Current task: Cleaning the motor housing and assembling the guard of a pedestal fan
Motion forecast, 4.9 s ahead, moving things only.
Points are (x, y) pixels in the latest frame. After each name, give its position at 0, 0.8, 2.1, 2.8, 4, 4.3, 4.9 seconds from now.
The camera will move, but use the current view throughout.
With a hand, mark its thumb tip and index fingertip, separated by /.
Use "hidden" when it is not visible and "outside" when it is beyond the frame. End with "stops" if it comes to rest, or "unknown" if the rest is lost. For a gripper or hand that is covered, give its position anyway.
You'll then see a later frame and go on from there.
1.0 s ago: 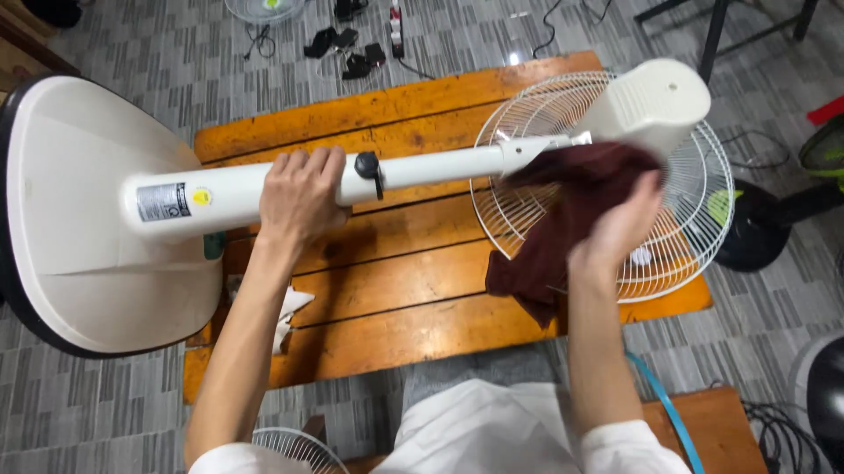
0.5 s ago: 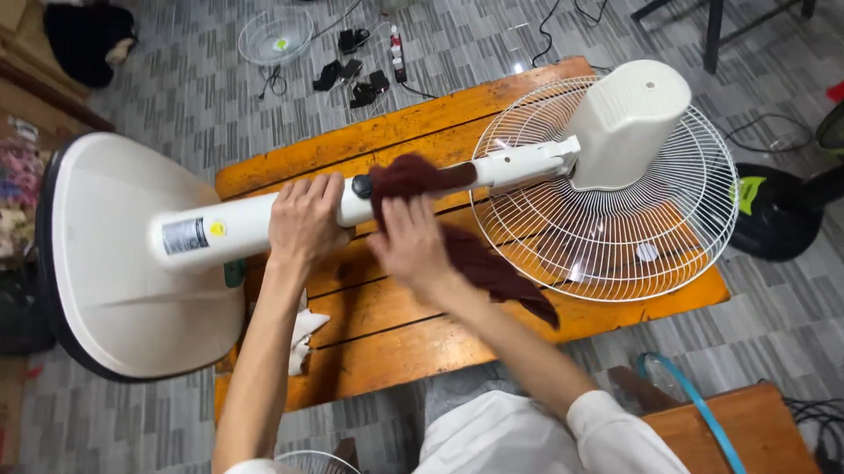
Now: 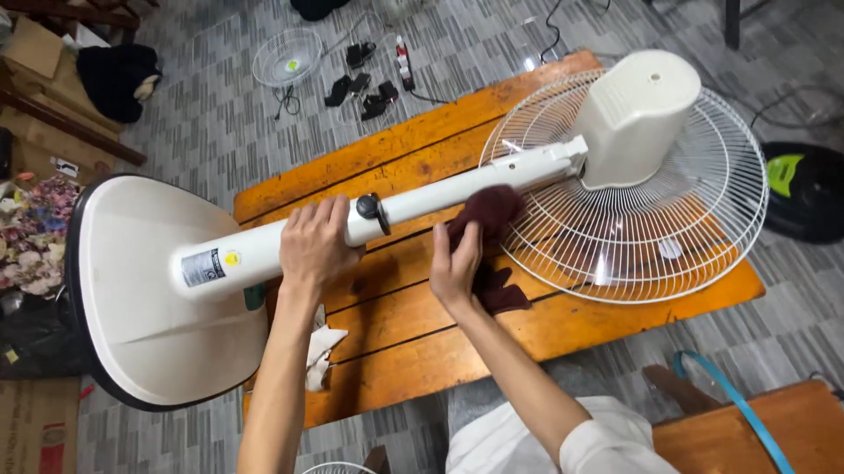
white pedestal fan: (400, 208) (405, 204) (397, 205) (398, 209) (407, 210) (375, 224) (386, 222)
dark maroon cloth: (485, 234) (477, 248) (454, 244) (426, 248) (412, 253) (340, 247) (320, 266)
left hand: (351, 240)/(341, 201) (349, 236)/(342, 201) (351, 241)/(339, 202) (351, 241)/(339, 202) (323, 269)/(312, 210) (280, 284)/(265, 220) (158, 349)/(83, 340)
right hand: (440, 224)/(450, 221) (398, 229)/(436, 225) (448, 250)/(455, 242) (442, 211)/(422, 206) (362, 262)/(364, 256) (302, 275)/(316, 254) (282, 277)/(306, 257)

